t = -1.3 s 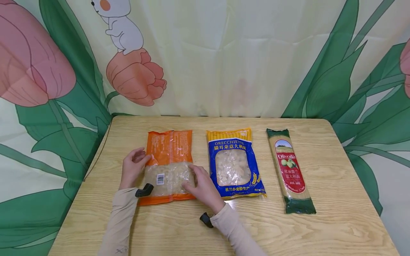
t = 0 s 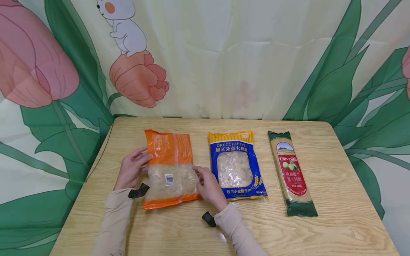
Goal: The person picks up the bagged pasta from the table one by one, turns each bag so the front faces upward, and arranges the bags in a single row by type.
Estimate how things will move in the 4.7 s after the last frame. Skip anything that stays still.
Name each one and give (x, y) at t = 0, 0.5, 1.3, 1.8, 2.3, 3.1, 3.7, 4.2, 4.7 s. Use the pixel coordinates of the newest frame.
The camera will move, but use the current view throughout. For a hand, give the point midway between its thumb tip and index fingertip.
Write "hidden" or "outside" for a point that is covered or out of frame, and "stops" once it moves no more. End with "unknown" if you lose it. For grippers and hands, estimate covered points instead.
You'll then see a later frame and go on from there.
orange pasta bag: (170, 169) (168, 168) (170, 166) (174, 165) (176, 162) (179, 161) (174, 165) (175, 165) (179, 167)
left hand: (152, 150) (152, 144) (157, 140) (165, 141) (165, 147) (169, 153) (163, 147) stops
right hand: (197, 175) (195, 176) (180, 171) (184, 171) (187, 168) (194, 165) (198, 165) (190, 168) (196, 169)

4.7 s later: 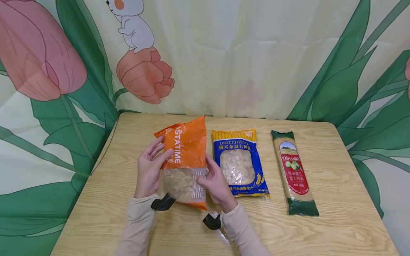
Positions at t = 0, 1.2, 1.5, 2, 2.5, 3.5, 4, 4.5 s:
orange pasta bag: (184, 163) (186, 165) (182, 162) (175, 158) (172, 159) stops
left hand: (169, 143) (169, 154) (160, 148) (155, 144) stops
right hand: (199, 166) (202, 167) (205, 164) (201, 170) (200, 173) (197, 176) stops

